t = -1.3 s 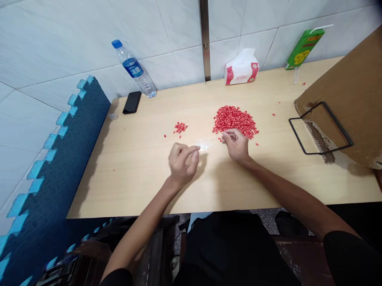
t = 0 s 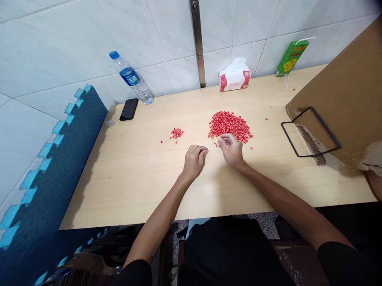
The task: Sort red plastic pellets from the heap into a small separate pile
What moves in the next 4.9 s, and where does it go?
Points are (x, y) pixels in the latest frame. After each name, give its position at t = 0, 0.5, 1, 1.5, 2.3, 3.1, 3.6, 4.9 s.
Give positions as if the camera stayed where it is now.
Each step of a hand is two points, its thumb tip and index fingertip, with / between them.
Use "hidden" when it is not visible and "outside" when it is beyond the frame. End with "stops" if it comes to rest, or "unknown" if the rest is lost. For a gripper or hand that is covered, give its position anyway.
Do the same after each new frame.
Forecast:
small red plastic pellet: (219, 138) (219, 138) (218, 139) (218, 139) (205, 149) (207, 151) stops
left hand: (206, 150)/(208, 151) (214, 159)/(213, 152) (212, 158)/(213, 152) (204, 150)/(206, 151) (203, 151)/(206, 150) (205, 154)/(208, 152) stops
right hand: (220, 139)/(220, 137) (220, 139)/(220, 138) (219, 139)/(218, 139) (219, 139)/(217, 139) (207, 151)/(205, 151) (210, 152)/(206, 154) (209, 152)/(207, 148) (209, 153)/(208, 153)

